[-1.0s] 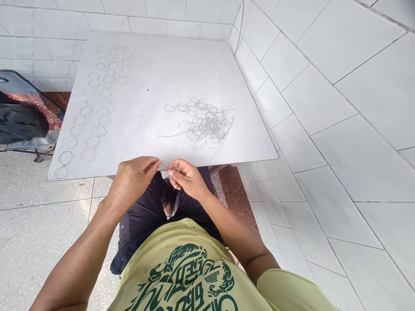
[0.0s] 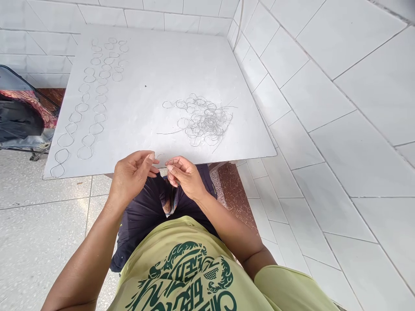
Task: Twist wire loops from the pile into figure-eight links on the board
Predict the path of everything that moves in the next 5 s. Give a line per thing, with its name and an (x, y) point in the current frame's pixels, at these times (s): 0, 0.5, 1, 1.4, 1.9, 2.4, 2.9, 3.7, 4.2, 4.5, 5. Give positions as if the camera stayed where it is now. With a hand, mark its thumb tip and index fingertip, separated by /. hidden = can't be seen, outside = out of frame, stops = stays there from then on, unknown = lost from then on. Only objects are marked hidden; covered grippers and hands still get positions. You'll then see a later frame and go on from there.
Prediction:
thin dark wire loop: (162, 166) (160, 164) (138, 124) (119, 101) (116, 95) (113, 88) stops
thin wire loop: hidden hidden hidden hidden hidden hidden (176, 104) (184, 77) (199, 98) (201, 101) (198, 106)
left hand: (157, 156)/(158, 156) (152, 156)/(154, 156) (124, 146)/(128, 149) (137, 156)/(141, 154) (136, 156)/(141, 155) (136, 157)/(139, 153) (135, 153)/(137, 152) (136, 151)/(138, 149) (148, 144)/(149, 141) (167, 130)/(167, 128) (192, 121)/(189, 111)
right hand: (167, 166)/(168, 166) (168, 167)/(169, 177) (145, 129)/(150, 139) (122, 104)/(123, 105) unknown

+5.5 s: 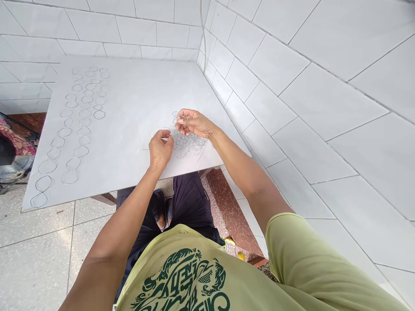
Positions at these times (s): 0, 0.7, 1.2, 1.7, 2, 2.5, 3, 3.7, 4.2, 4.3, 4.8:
thin wire loop: (175, 126) (176, 129) (172, 133) (176, 133) (177, 134) (175, 130) (173, 142) (171, 151) (170, 157) (171, 157) (167, 158)
left hand: (171, 138)/(171, 133) (175, 136)/(175, 135) (173, 136)/(175, 135) (174, 137)/(177, 138) (174, 137)/(177, 139) (166, 127)/(171, 129) (174, 136)/(168, 146) (169, 148)/(164, 153) (171, 155)/(163, 162) (171, 154)/(165, 160) (156, 146)/(163, 156)
right hand: (177, 121)/(180, 121) (169, 111)/(176, 121) (171, 128)/(172, 123) (180, 130)/(177, 121) (181, 132)/(176, 124) (184, 128)/(181, 125) (174, 141)/(174, 140) (175, 153)/(171, 148) (176, 156)/(169, 153) stops

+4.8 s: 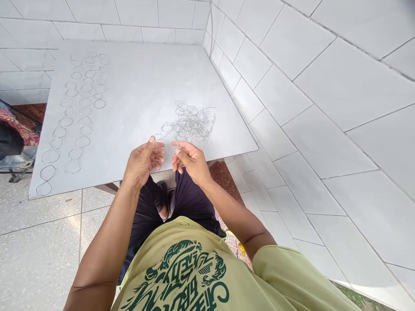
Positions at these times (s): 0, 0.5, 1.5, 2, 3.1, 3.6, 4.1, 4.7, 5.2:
thin wire loop: (167, 149) (160, 157) (99, 128) (98, 120) stops
thin wire loop: hidden hidden hidden hidden hidden (173, 124) (196, 97) (197, 97) (193, 106)
left hand: (156, 136)/(163, 147) (160, 146)/(160, 154) (97, 131)/(99, 133) (96, 126)/(96, 124) (124, 144)/(124, 141) (142, 154)/(144, 151) (142, 155)/(143, 151) (142, 153)/(142, 149) (156, 141)/(154, 138)
right hand: (173, 149)/(171, 146) (167, 156)/(163, 155) (156, 161)/(154, 162) (155, 164)/(154, 164) (175, 131)/(172, 133) (178, 124)/(174, 127) (199, 95)/(199, 101) (200, 98)/(203, 100) (195, 104)/(201, 104)

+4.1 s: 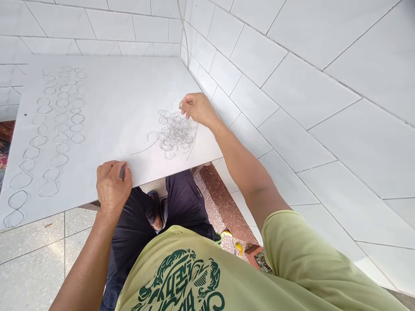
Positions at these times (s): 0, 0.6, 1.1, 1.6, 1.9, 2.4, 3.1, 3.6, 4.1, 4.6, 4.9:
thin wire loop: (178, 108) (179, 107) (176, 116) (154, 148) (148, 158) (139, 157) (139, 165) (138, 166) (118, 164) (80, 159) (82, 156)
left hand: (128, 168)/(130, 164) (128, 167)/(127, 162) (141, 153)/(140, 151) (150, 151)/(151, 154) (140, 151)/(142, 161) (134, 152)/(139, 162) (138, 155)/(139, 164) (135, 152)/(139, 162) (122, 174)/(122, 174) (76, 168)/(81, 167) (73, 163)/(74, 164)
right hand: (180, 105)/(181, 111) (181, 108)/(184, 110) (177, 114)/(183, 114) (157, 148)/(161, 147) (151, 154)/(152, 160) (146, 161)/(151, 160) (144, 170)/(143, 174) (143, 171)/(143, 175) (127, 167)/(127, 172) (120, 165)/(123, 172) (121, 166)/(122, 172)

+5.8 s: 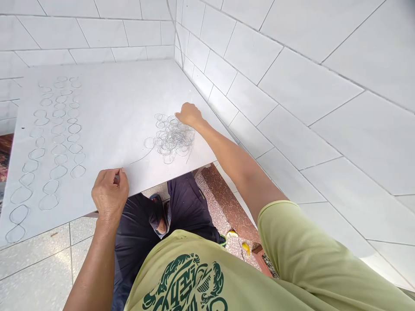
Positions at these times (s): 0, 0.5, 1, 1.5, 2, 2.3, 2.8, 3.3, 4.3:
thin wire loop: hidden (178, 108) (177, 99) (146, 121) (149, 164) (146, 175) (143, 183) (147, 184) (145, 188)
left hand: (122, 172)/(124, 174) (123, 172)/(125, 175) (118, 170)/(119, 168) (119, 158)/(117, 154) (140, 157)/(145, 163) (139, 163)/(143, 166) (144, 178)/(143, 176) (146, 181)/(146, 181) (142, 178)/(145, 181)

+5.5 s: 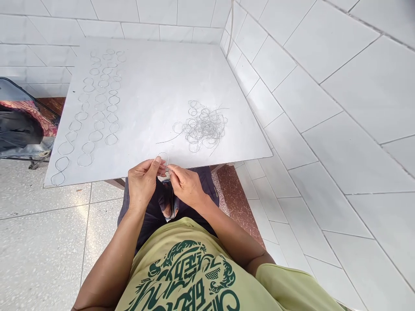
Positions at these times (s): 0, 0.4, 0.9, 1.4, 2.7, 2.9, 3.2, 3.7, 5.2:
thin wire loop: (164, 162) (164, 162) (168, 158) (163, 166) (108, 161) stops
left hand: (161, 159)/(165, 163) (163, 159)/(167, 163) (165, 151)/(170, 156) (160, 165)/(161, 165) (146, 194)/(152, 189) (160, 200)/(165, 196) (162, 198)/(168, 194) (167, 187)/(174, 184) (159, 153)/(160, 152)
right hand: (171, 173)/(163, 168) (173, 173)/(163, 168) (174, 163)/(169, 162) (167, 164)/(165, 163) (166, 160)/(165, 166) (166, 160)/(165, 166) (167, 160)/(165, 165) (169, 159)/(167, 163) (169, 153)/(169, 160)

